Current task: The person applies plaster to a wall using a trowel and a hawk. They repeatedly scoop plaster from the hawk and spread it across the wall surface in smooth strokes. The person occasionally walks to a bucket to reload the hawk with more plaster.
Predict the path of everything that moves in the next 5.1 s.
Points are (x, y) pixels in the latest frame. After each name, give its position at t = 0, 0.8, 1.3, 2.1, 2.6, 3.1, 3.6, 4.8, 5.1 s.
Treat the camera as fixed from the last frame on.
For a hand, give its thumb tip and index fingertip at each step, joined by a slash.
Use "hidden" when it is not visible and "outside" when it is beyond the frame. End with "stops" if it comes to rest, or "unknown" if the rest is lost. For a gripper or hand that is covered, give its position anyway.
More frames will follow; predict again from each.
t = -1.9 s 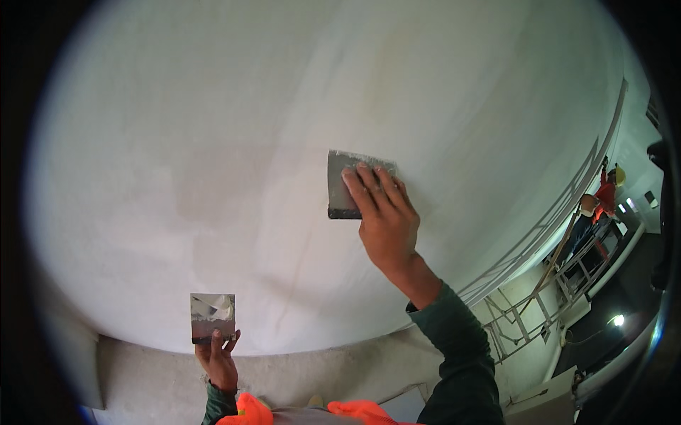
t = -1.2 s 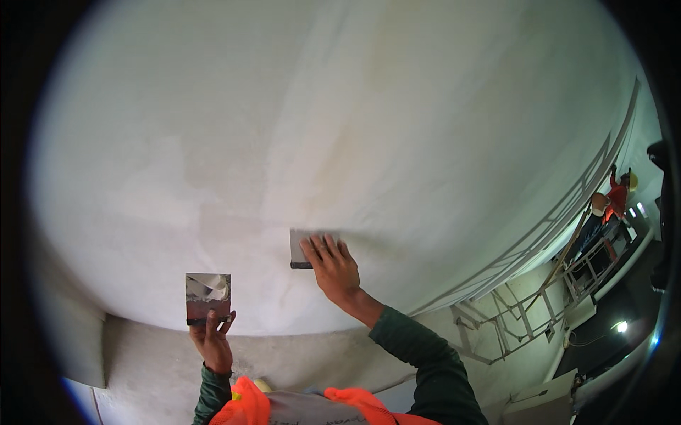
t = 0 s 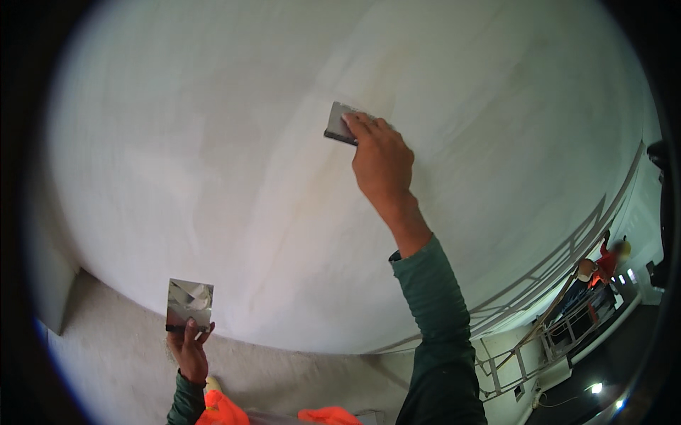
wide metal putty blade with black grip: (347, 124) (367, 186) (345, 214) (423, 233) (339, 204) (332, 231) (299, 232) (331, 208) (297, 256)
right hand: (360, 136)/(353, 119) (377, 200)/(374, 181) (349, 222)/(343, 205) (431, 231)/(429, 227) (345, 213)/(329, 197) (338, 240)/(329, 221) (303, 238)/(297, 219) (333, 225)/(332, 202) (301, 264)/(294, 245)

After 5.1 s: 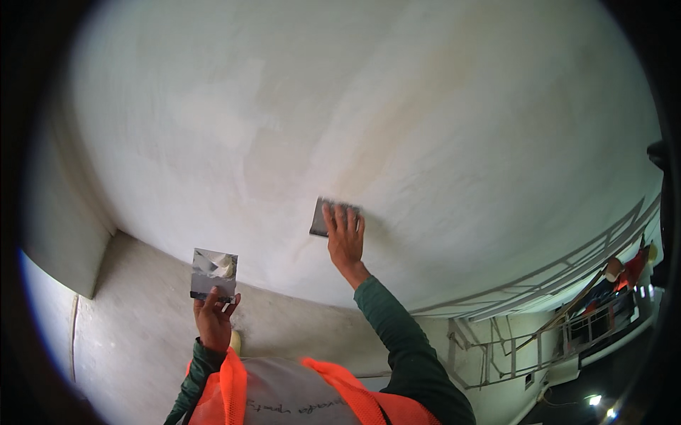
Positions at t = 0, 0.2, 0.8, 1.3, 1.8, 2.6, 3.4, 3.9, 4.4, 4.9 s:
wide metal putty blade with black grip: (332, 218) (323, 248) (305, 273) (326, 280) (388, 282) (285, 251) (300, 222) (336, 177) (308, 258) (312, 261)
narrow metal putty blade with plaster: (214, 275) (215, 272) (265, 277) (267, 266) (236, 272) (157, 250) (172, 250) (171, 249) (175, 248) (178, 242)
left hand: (215, 291)/(211, 280) (213, 292)/(211, 280) (253, 289)/(259, 278) (260, 281)/(263, 268) (236, 286)/(234, 273) (156, 263)/(153, 251) (169, 267)/(174, 259) (170, 269)/(171, 255) (171, 266)/(172, 255) (173, 262)/(173, 244)
right hand: (336, 226)/(329, 206) (326, 260)/(319, 243) (303, 281)/(295, 268) (338, 281)/(328, 274) (386, 290)/(385, 277) (288, 251)/(284, 249) (303, 218)/(301, 216) (335, 169)/(329, 165) (304, 253)/(315, 254) (309, 259)/(308, 256)

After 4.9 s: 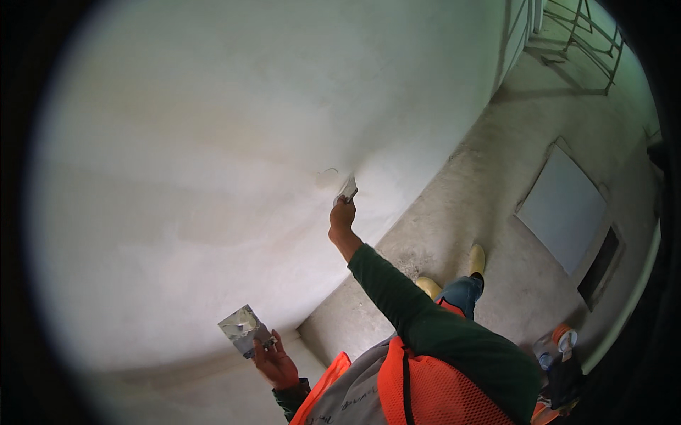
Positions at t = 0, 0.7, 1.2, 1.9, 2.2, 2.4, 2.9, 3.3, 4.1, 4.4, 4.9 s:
wide metal putty blade with black grip: (347, 190) (296, 174) (149, 145) (283, 309) (309, 283) (383, 241) (361, 213) (378, 214) (362, 212) (391, 211) (384, 208)
narrow metal putty blade with plaster: (245, 330) (248, 329) (252, 327) (257, 321) (280, 302) (276, 314) (264, 321) (261, 313) (264, 302) (257, 311) (254, 314)
left hand: (254, 344)/(247, 334) (257, 342)/(250, 331) (263, 340)/(258, 331) (269, 335)/(258, 327) (283, 323)/(277, 313) (284, 330)/(274, 320) (274, 338)/(262, 326) (267, 329)/(260, 317) (272, 323)/(267, 306) (263, 329)/(261, 315) (269, 334)/(265, 318)
right hand: (341, 194)/(341, 191) (284, 182)/(291, 175) (147, 166)/(150, 159) (283, 308)/(278, 303) (317, 284)/(310, 279) (382, 242)/(377, 244) (354, 215)/(364, 212) (373, 217)/(371, 217) (357, 218)/(351, 225) (386, 214)/(387, 215) (380, 209)/(378, 210)

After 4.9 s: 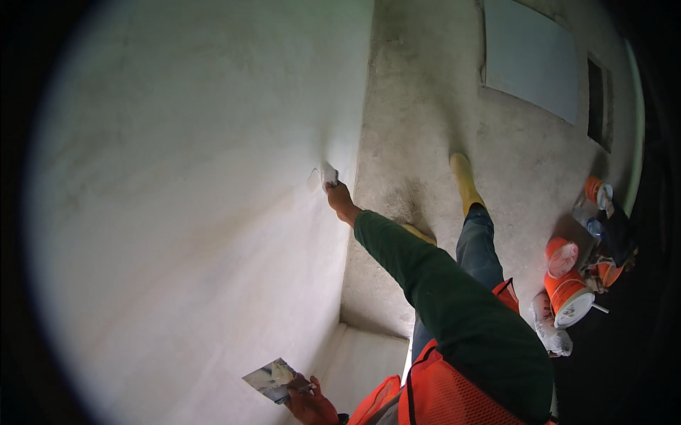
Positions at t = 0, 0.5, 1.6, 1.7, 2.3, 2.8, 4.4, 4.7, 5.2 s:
wide metal putty blade with black grip: (329, 176) (299, 198) (306, 291) (325, 280) (373, 203) (397, 141) (277, 230) (299, 212) (318, 200)
narrow metal putty blade with plaster: (275, 380) (274, 373) (282, 316) (281, 313) (290, 228) (341, 205) (291, 315) stops
left hand: (297, 389)/(286, 376) (286, 388)/(277, 374) (290, 336)/(285, 310) (291, 334)/(282, 308) (300, 244)/(292, 235) (345, 216)/(339, 210) (303, 323)/(292, 313) stops
right hand: (325, 182)/(325, 182) (294, 210)/(294, 216) (310, 306)/(302, 292) (329, 294)/(319, 282) (381, 203)/(376, 200) (403, 144)/(393, 140) (283, 237)/(282, 229) (307, 221)/(299, 213) (325, 206)/(321, 190)

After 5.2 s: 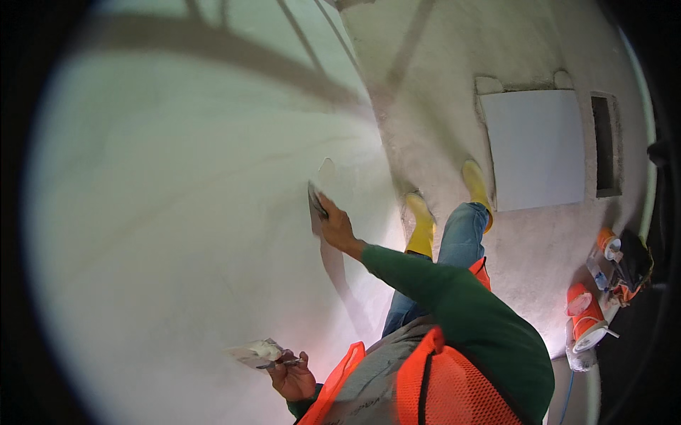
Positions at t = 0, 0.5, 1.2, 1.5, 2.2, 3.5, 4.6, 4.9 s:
wide metal putty blade with black grip: (317, 202) (311, 179) (303, 179) (315, 196) (248, 231) hidden hidden hidden
narrow metal putty blade with plaster: (262, 354) (264, 351) (264, 342) (281, 316) (208, 299) (214, 292) (103, 294) (153, 263)
left hand: (274, 367)/(261, 349) (274, 365)/(261, 346) (275, 359)/(261, 338) (291, 343)/(276, 318) (229, 324)/(214, 301) (244, 279)/(228, 281) (111, 303)/(103, 306) (162, 275)/(157, 272)
right hand: (326, 211)/(321, 190) (316, 187)/(316, 180) (306, 184)/(304, 182) (327, 192)/(307, 191) (237, 219)/(243, 198) unknown

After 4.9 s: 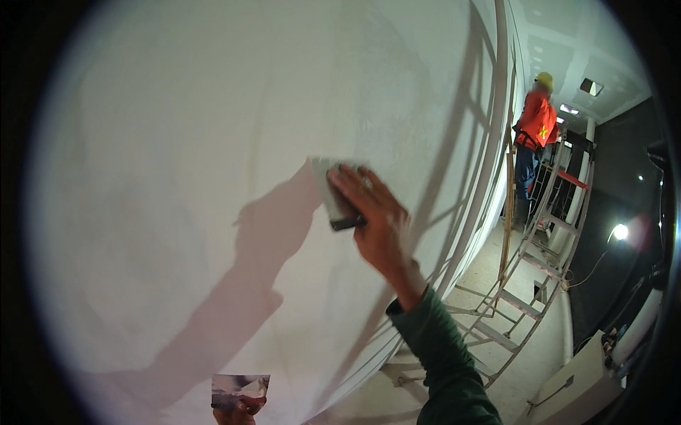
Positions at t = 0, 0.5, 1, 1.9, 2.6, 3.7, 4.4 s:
wide metal putty blade with black grip: (340, 193) (394, 6) (410, 6) (353, 184) (416, 96) (368, 362) (435, 122)
narrow metal putty blade with plaster: (239, 392) (248, 403) (253, 402) (265, 403) (282, 412) (317, 372) (304, 367)
left hand: (241, 403)/(233, 390) (250, 412)/(247, 408) (255, 413)/(250, 408) (265, 413)/(259, 404) outside/(278, 417) (315, 391)/(317, 377) (305, 380)/(303, 369)
right hand: (360, 208)/(336, 174) (399, 19)/(395, 2) (412, 9)/(413, 6) (368, 198)/(340, 164) (420, 115)/(408, 85) (370, 355)/(356, 346) (432, 144)/(418, 153)

